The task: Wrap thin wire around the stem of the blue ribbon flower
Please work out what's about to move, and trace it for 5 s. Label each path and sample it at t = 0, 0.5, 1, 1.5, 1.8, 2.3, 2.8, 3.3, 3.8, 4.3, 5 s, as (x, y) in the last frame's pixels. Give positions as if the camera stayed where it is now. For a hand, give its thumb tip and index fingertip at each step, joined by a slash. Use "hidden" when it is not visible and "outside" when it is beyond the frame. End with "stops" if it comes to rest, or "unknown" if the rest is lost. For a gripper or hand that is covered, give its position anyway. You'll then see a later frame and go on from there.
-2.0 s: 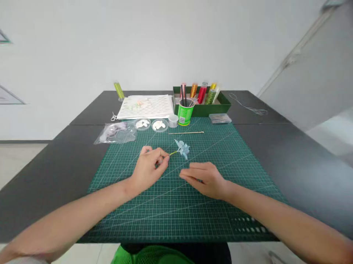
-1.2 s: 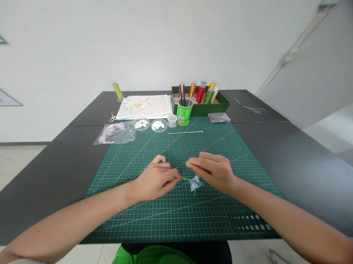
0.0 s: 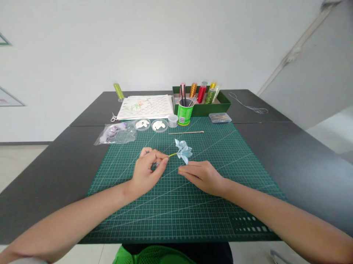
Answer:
light blue ribbon flower with green stem: (183, 151) (181, 150) (192, 177) (200, 192) (201, 188) (181, 151) (182, 149) (184, 156) (195, 185) (200, 194) (186, 154)
thin green wrapping wire: (174, 164) (176, 164) (180, 169) (184, 174) (182, 174) (175, 165) (176, 165) (178, 168) (181, 172) (184, 175) (177, 167)
left hand: (166, 157)/(167, 163) (167, 155)/(167, 159) (176, 174)/(176, 178) (180, 186)/(179, 191) (178, 185)/(180, 189) (167, 159)/(167, 164) (166, 155)/(167, 161) (169, 159)/(168, 164) (178, 180)/(178, 184) (180, 187)/(179, 193) (167, 160)/(169, 164)
right hand: (182, 173)/(179, 176) (186, 174)/(183, 176) (190, 162)/(187, 163) (186, 162)/(185, 164) (184, 163)/(184, 167) (185, 174)/(181, 175) (185, 176)/(184, 178) (189, 174)/(189, 180) (192, 166)/(190, 166) (189, 164)/(186, 165) (187, 172)/(184, 175)

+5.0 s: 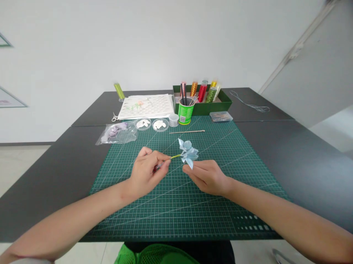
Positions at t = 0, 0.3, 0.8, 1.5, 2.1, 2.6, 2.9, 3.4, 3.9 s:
light blue ribbon flower with green stem: (187, 153) (184, 147) (179, 144) (170, 133) (160, 124) (145, 116) (136, 111) (167, 120) (178, 115)
thin green wrapping wire: (178, 166) (176, 164) hidden hidden hidden hidden hidden hidden (167, 132)
left hand: (168, 159)/(170, 163) (167, 155)/(169, 156) (166, 153)/(167, 155) (158, 143)/(158, 146) (150, 134)/(151, 137) (137, 125)/(139, 128) (130, 123)/(132, 125) (151, 133)/(155, 135) (162, 132)/(165, 134)
right hand: (188, 171)/(185, 174) (187, 176)/(184, 179) (184, 174)/(183, 179) (170, 160)/(179, 169) (155, 93)/(143, 110) unknown

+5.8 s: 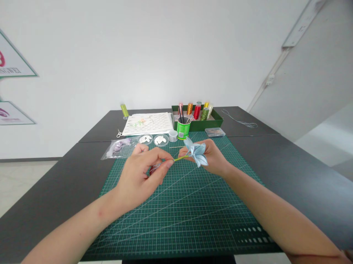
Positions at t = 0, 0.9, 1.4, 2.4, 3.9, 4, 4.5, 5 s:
light blue ribbon flower with green stem: (194, 152) (190, 148) (182, 142) (211, 188) (194, 175) (196, 177) (207, 189) (189, 152)
thin green wrapping wire: hidden (174, 162) (172, 163) (187, 175) hidden hidden (184, 175) (172, 165)
left hand: (169, 160)/(171, 165) (163, 160)/(166, 163) (161, 153)/(163, 157) (183, 188)/(183, 196) (176, 176)/(175, 181) (177, 179)/(176, 184) (181, 188)/(178, 196) (162, 161)/(164, 167)
right hand: (179, 156)/(183, 164) (177, 165)/(178, 172) (184, 177)/(180, 179) (184, 161)/(184, 164) (192, 163)/(192, 166) (191, 163)/(191, 165) (184, 162)/(184, 164) (177, 167)/(180, 173)

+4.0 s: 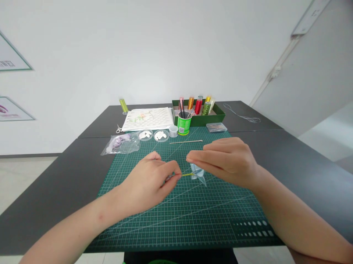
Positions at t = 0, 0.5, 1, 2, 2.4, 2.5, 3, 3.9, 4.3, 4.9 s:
light blue ribbon flower with green stem: (196, 173) (208, 185) (189, 147) (200, 175) (211, 186) (212, 185) (200, 156) (191, 152) (206, 180) (203, 160)
thin green wrapping wire: hidden (185, 171) (172, 160) (187, 169) (190, 170) (189, 170) (178, 161) (182, 166) (188, 169) (175, 167)
left hand: (177, 175)/(176, 180) (182, 184)/(178, 192) (161, 156)/(163, 163) (179, 171)/(178, 177) (184, 184)/(182, 192) (183, 184)/(182, 192) (169, 165)/(173, 171) (170, 161)/(171, 167) (179, 180)/(180, 188) (167, 168)/(173, 176)
right hand: (192, 158)/(191, 160) (184, 157)/(185, 159) (177, 163)/(180, 169) (195, 165)/(193, 166) (189, 153)/(189, 156) (188, 152)/(189, 156) (180, 156)/(183, 161) (193, 169)/(191, 169) (190, 154)/(188, 157) (175, 162)/(178, 167)

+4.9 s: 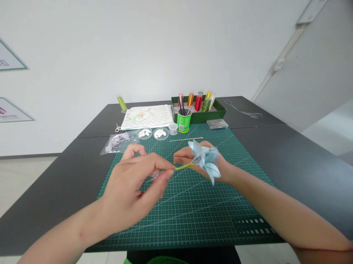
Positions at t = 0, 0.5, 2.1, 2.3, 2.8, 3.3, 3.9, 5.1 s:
light blue ribbon flower with green stem: (203, 159) (173, 128) (196, 152) (180, 133) (181, 136) (194, 171) (212, 184) (192, 152)
thin green wrapping wire: (175, 166) (165, 161) (175, 160) (168, 155) (171, 164) (185, 172) (186, 175) (182, 173)
left hand: (165, 168)/(171, 176) (147, 148)/(151, 152) (163, 165)/(168, 172) (154, 151)/(156, 157) (159, 151)/(160, 157) (177, 174)/(177, 182) (181, 188)/(180, 199) (171, 165)/(172, 171)
right hand: (174, 160)/(178, 166) (183, 183)/(177, 178) (178, 157)/(182, 163) (178, 163)/(176, 163) (188, 183)/(182, 178) (196, 167)/(190, 169) (181, 159)/(181, 162) (193, 184)/(190, 183)

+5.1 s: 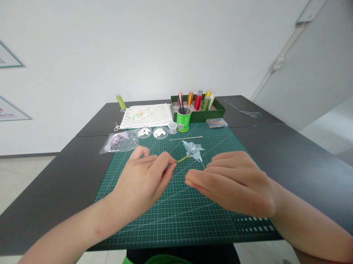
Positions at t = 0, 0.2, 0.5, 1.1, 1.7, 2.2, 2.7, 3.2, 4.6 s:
light blue ribbon flower with green stem: (192, 151) (199, 161) (213, 192) (196, 150) (187, 144) (211, 189) (218, 193) (187, 136) (180, 148)
thin green wrapping wire: (181, 172) (186, 175) (189, 180) (173, 165) (177, 173) (193, 179) (184, 177) (173, 168) hidden
left hand: (170, 164)/(171, 170) (178, 175)/(174, 184) (182, 190)/(180, 202) (160, 166)/(165, 173) (163, 159)/(163, 165) (183, 188)/(184, 195) (176, 194)/(176, 207) (161, 157)/(169, 155) (172, 149)/(158, 163)
right hand: (192, 183)/(189, 182) (197, 176)/(193, 177) (192, 165)/(194, 167) (180, 169)/(182, 172) (192, 192)/(190, 195) (199, 169)/(197, 172) (181, 158)/(184, 163) (176, 191)/(180, 196) (194, 142)/(197, 150)

